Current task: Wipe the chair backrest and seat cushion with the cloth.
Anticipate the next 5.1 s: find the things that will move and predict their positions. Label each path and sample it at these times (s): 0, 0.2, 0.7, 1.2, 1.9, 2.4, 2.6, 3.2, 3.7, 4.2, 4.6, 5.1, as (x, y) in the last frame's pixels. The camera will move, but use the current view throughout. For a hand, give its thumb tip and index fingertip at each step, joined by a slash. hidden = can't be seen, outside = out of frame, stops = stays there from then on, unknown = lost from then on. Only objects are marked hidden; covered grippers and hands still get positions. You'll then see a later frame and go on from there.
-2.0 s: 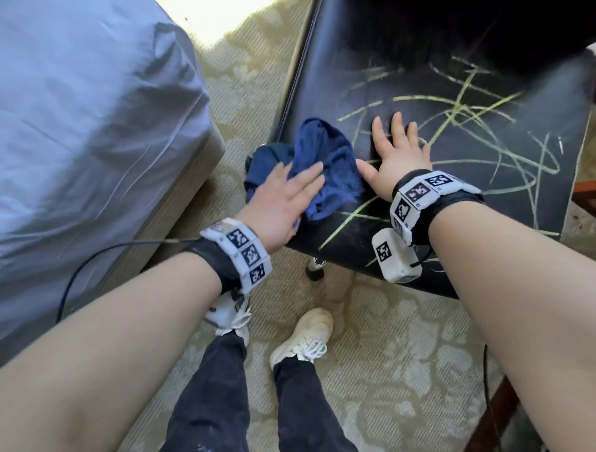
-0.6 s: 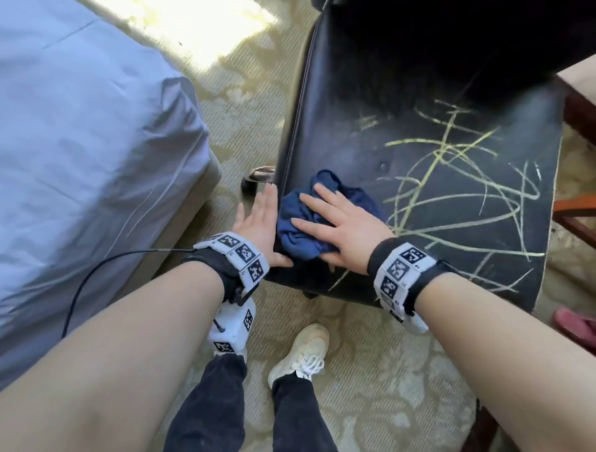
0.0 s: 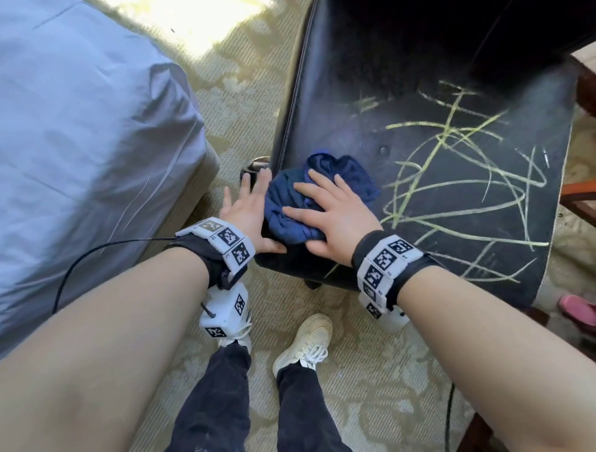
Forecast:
blue cloth: (315, 196) (346, 214) (346, 177) (366, 78) (404, 116) (446, 77) (449, 155) (480, 162) (507, 135) (538, 143) (587, 153) (520, 244)
left hand: (289, 249)/(270, 171) (287, 249)/(264, 168) (286, 248)/(264, 167) (343, 167)/(322, 102) (343, 169)/(320, 105) (389, 151)/(379, 89) (383, 149)/(378, 93) (381, 149)/(378, 92) (379, 149)/(380, 91) (373, 144)/(379, 85) (456, 163)/(463, 112) (450, 182)/(464, 136)
right hand: (312, 248)/(291, 219) (361, 259)/(335, 237) (343, 213)/(335, 178) (368, 116)/(357, 76) (408, 150)/(387, 115) (450, 123)/(428, 81) (464, 192)/(436, 153) (491, 194)/(463, 159) (496, 178)/(488, 134) (522, 186)/(517, 140) outside (503, 280)/(495, 241)

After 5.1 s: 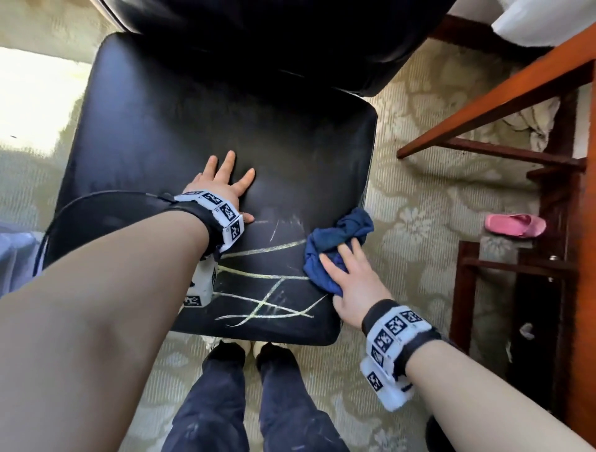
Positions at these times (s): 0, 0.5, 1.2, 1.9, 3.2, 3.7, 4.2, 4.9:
blue cloth: (335, 245) (325, 272) (308, 291) (302, 307) (301, 287) (290, 191) (310, 249) (265, 206)
black leather swivel chair: (228, 172) (228, 172) (228, 172) (228, 172) (228, 172) (211, 191) stops
left hand: (254, 216)/(254, 167) (248, 219)/(252, 171) (248, 219)/(253, 174) (247, 218)/(253, 174) (235, 222)/(236, 173) (204, 248)/(191, 190) stops
right hand: (326, 287)/(319, 249) (288, 298)/(318, 253) (286, 294)/(305, 266) (279, 302)/(298, 277) (268, 299)/(286, 266) (263, 204)/(279, 173) (283, 245)/(305, 221) (242, 208)/(261, 178)

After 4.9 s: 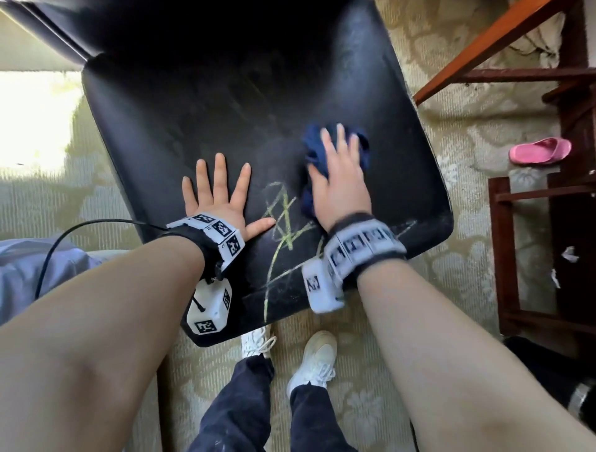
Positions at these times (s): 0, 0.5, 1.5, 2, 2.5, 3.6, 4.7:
blue cloth: (333, 157) (310, 217) (275, 217) (279, 199) (290, 280) (323, 228) (356, 247)
black leather swivel chair: (265, 154) (265, 154) (277, 153) (281, 169) stops
left hand: (277, 216)/(245, 162) (274, 247)/(243, 161) (218, 272)/(202, 209) (228, 274)/(205, 225) (227, 274)/(208, 234) (262, 260)/(251, 221) (266, 262)/(254, 223)
right hand: (310, 164)/(323, 128) (308, 240)/(297, 211) (253, 272)/(236, 237) (250, 232)/(245, 194) (288, 313)/(272, 278) (295, 260)/(322, 209) (353, 277)/(350, 255)

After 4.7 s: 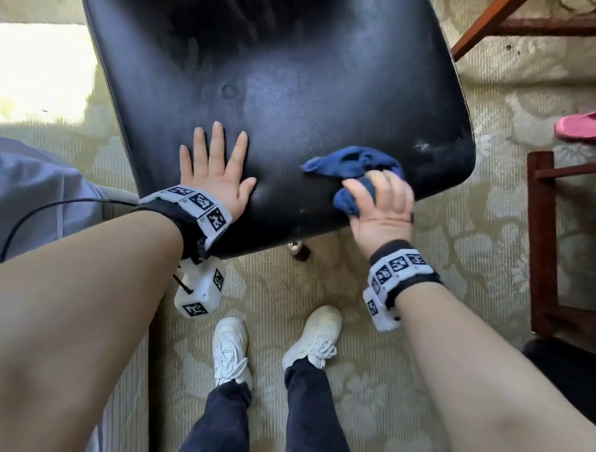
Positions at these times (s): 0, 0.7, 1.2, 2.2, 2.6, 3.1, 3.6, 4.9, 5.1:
blue cloth: (356, 172) (418, 143) (439, 148) (266, 223) (355, 168) (458, 195) (369, 252) (394, 265) (405, 260)
black leather swivel chair: (279, 84) (279, 84) (279, 84) (279, 84) (261, 71) (295, 68) (292, 92) (337, 111) (360, 109)
left hand: (252, 177)/(241, 131) (251, 176)/(239, 131) (253, 175)/(240, 130) (238, 173)/(230, 125) (235, 174)/(216, 119) (351, 220)/(345, 132) (349, 259)/(377, 169) (364, 234)/(388, 145) (361, 234)/(387, 144)
right hand: (352, 209)/(348, 180) (380, 154)/(389, 123) (429, 141)/(452, 123) (253, 230)/(272, 216) (344, 179)/(363, 159) (462, 183)/(485, 165) (371, 245)/(374, 230) (403, 251)/(405, 250) (422, 246)/(423, 244)

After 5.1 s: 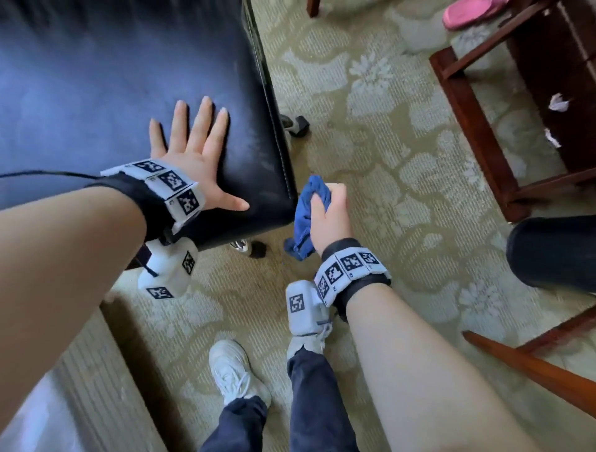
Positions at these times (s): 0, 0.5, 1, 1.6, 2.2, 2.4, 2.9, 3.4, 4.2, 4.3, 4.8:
blue cloth: (308, 214) (297, 209) (287, 62) outside outside (264, 28) (251, 22) (246, 22) (250, 118) (244, 155) (215, 175)
black leather swivel chair: (116, 84) (120, 30) outside outside outside outside outside outside outside (81, 16) (82, 111)
left hand: (248, 209)/(223, 109) (249, 197)/(228, 104) (242, 106)/(216, 78) (219, 38)/outside (222, 38)/outside (222, 39)/outside (223, 45)/outside (222, 53)/outside (221, 69)/outside (220, 76)/outside (170, 183)/(126, 141)
right hand: (317, 193)/(318, 190) (298, 186)/(298, 181) (286, 31)/(293, 30) outside outside (268, 9)/outside (262, 13)/(240, 2) (256, 12)/outside (268, 131)/(246, 115) (261, 165)/(240, 152) (216, 182)/(214, 157)

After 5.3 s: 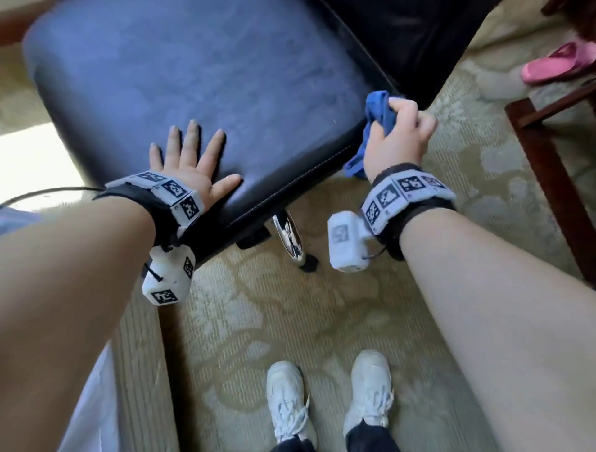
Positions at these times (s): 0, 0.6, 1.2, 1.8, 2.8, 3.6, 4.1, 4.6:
blue cloth: (374, 126) (323, 161) (303, 106) outside hidden hidden hidden hidden
black leather swivel chair: (210, 93) (225, 91) (246, 113) (246, 113) (246, 113) outside outside outside
left hand: (238, 176)/(219, 131) (245, 179)/(227, 135) (222, 187)/(224, 146) (237, 69)/(228, 33) outside unknown
right hand: (374, 129)/(382, 108) (325, 156)/(317, 133) (323, 104)/(295, 87) outside unknown

